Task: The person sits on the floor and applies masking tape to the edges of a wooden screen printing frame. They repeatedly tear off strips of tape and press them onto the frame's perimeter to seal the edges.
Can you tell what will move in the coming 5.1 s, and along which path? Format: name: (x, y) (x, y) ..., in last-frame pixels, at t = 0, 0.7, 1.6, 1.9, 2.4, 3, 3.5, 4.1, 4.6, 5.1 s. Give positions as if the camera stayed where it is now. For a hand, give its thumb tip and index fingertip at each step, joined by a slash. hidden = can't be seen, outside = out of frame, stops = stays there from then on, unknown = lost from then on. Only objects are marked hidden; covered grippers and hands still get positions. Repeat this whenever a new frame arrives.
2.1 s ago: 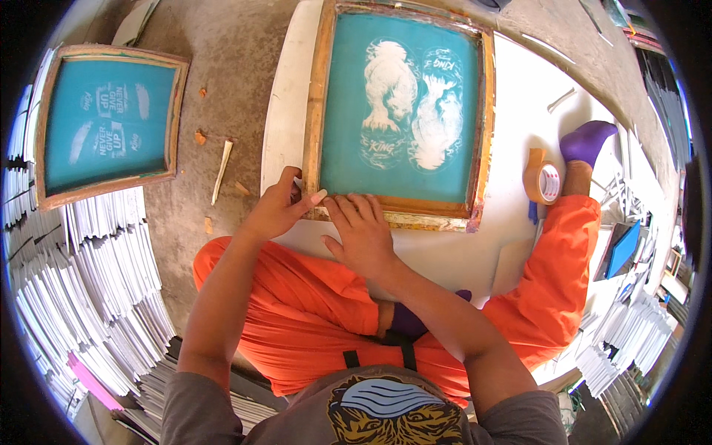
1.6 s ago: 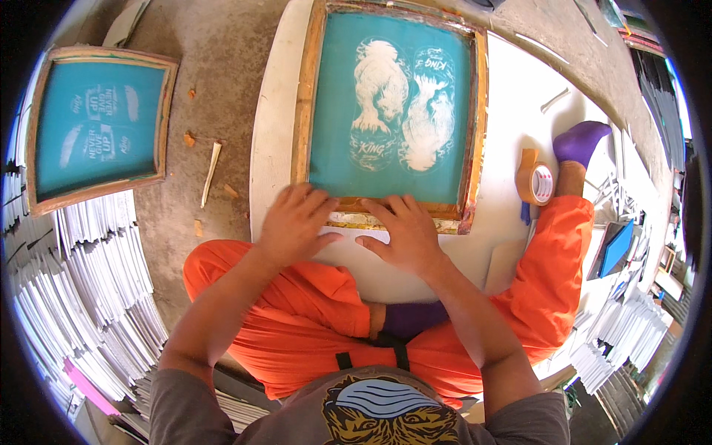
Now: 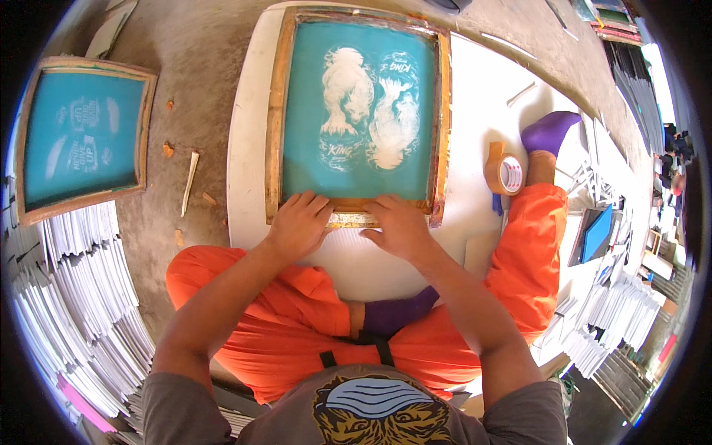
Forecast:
brown tape roll: (504, 175) (504, 175) (504, 175) (504, 175) (504, 175) (504, 175) (504, 175) (504, 175) (496, 166) (504, 233)
left hand: (331, 231)/(328, 209) (337, 229)/(337, 211) (404, 221)/(404, 209) (408, 224)/(406, 206) (411, 222)/(410, 205) (409, 222)/(409, 205) (388, 224)/(382, 203) (330, 218)/(312, 196) (395, 199)/(378, 185) (455, 191)/(455, 190)
right hand: (364, 234)/(365, 209) (395, 234)/(405, 211) (422, 198)/(444, 184) (419, 199)/(443, 186) (423, 194)/(444, 184) (435, 223)/(428, 206) (434, 217)/(433, 216) (441, 220)/(449, 191) (485, 177)/(494, 160) (511, 253)/(517, 234)

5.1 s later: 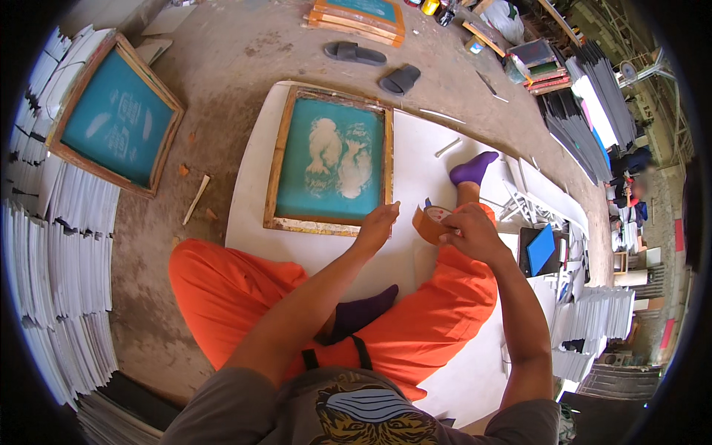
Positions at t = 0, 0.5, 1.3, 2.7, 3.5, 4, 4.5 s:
brown tape roll: (434, 224) (423, 240) (426, 234) (416, 231) (404, 227) stops
strip of brown tape: hidden hidden (368, 214) (333, 228) (325, 227) stops
left hand: (397, 207)/(399, 213) (395, 222)/(399, 221) (341, 197)/(337, 199) (258, 214)/(256, 217) stops
right hand: (444, 240)/(446, 227) (433, 252)/(436, 240) (408, 244)/(411, 209) (401, 233)/(406, 225) (393, 231)/(405, 231) (392, 232)/(406, 232) (390, 236)/(406, 225)

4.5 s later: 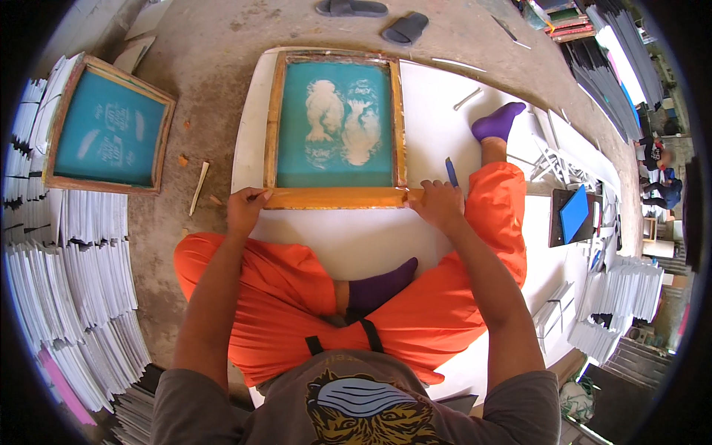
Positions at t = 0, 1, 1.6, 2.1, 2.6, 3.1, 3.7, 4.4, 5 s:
blue utility knife: (452, 172) (452, 172) (452, 172) (452, 172) (450, 170) (417, 199) (407, 199) (405, 202) (431, 195)
right hand: (409, 204)/(427, 190) (411, 199)/(428, 197) (425, 179)/(438, 169) (400, 190)/(425, 169) (453, 179)/(458, 174) (419, 204)/(420, 187) (409, 206)/(409, 190) (410, 212)/(410, 196) (435, 203)/(437, 186)

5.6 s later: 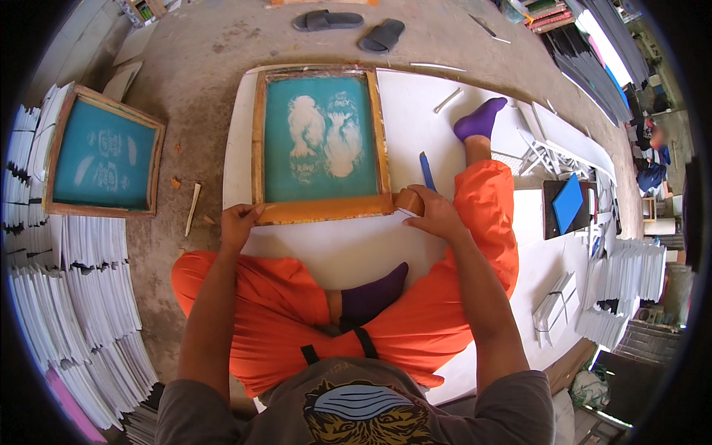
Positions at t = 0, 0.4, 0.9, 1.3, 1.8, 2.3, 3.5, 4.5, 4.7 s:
brown tape roll: (411, 202) (432, 199) (444, 134) (431, 150) stops
strip of brown tape: (326, 208) (323, 209) (317, 211) (314, 208) (309, 196) (318, 185) (324, 192) (321, 202) (321, 201)
left hand: (260, 208)/(259, 209) (257, 208)/(257, 209) (254, 207)/(253, 210) (261, 201)/(258, 198) (238, 190)/(240, 187) (244, 183)/(246, 179) (259, 193)/(259, 191) (262, 203)/(256, 194) (259, 206)/(259, 201)
right hand: (412, 211)/(414, 186) (442, 213)/(428, 185) (439, 154)/(446, 129) (362, 207)/(361, 179) (377, 197)/(380, 194) (399, 188)/(400, 181) (393, 182)/(395, 179) (393, 194)/(388, 190) (395, 195)/(388, 193)

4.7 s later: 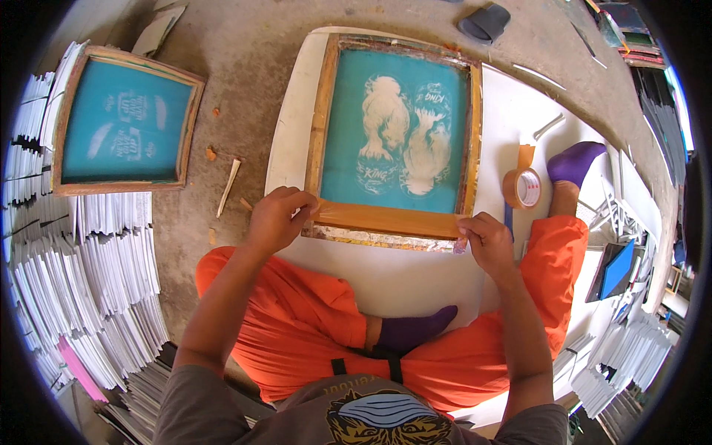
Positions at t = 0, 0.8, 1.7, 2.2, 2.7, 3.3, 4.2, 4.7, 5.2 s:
left hand: (310, 209)/(311, 204) (304, 223)/(318, 216) (303, 224)/(319, 221) (304, 226)/(321, 220) (305, 226)/(318, 221) (308, 229)/(320, 224) (309, 230)/(319, 224) (312, 229)/(318, 226) (314, 230)/(311, 230)
right hand: (469, 228)/(463, 224) (462, 231)/(456, 226) (456, 235)/(451, 231) (457, 236)/(453, 234) (459, 237)/(453, 231) (458, 238)/(453, 236) stops

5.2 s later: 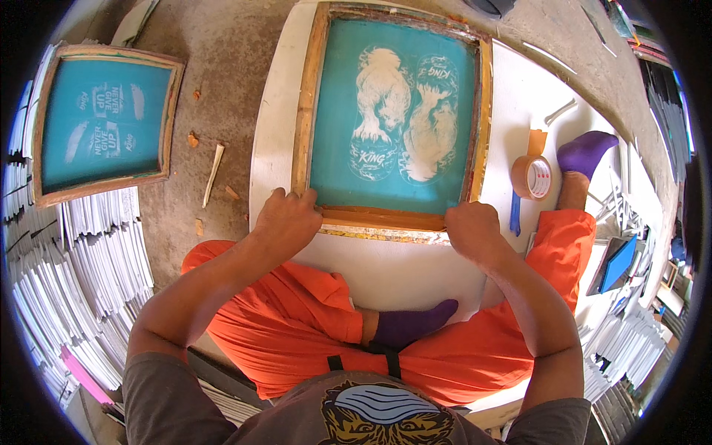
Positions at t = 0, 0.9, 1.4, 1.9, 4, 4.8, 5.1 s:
left hand: (306, 219)/(303, 219) (306, 212)/(303, 211) (346, 230)/(353, 198) (379, 228)/(384, 208) (305, 187)/(306, 196) (321, 187)/(297, 195) (321, 188)/(299, 192)
right hand: (459, 225)/(459, 228) (461, 225)/(462, 222) (433, 239)/(432, 203) (425, 235)/(432, 215) (313, 216)/(312, 209) (317, 227)/(317, 199) (335, 239)/(336, 205)

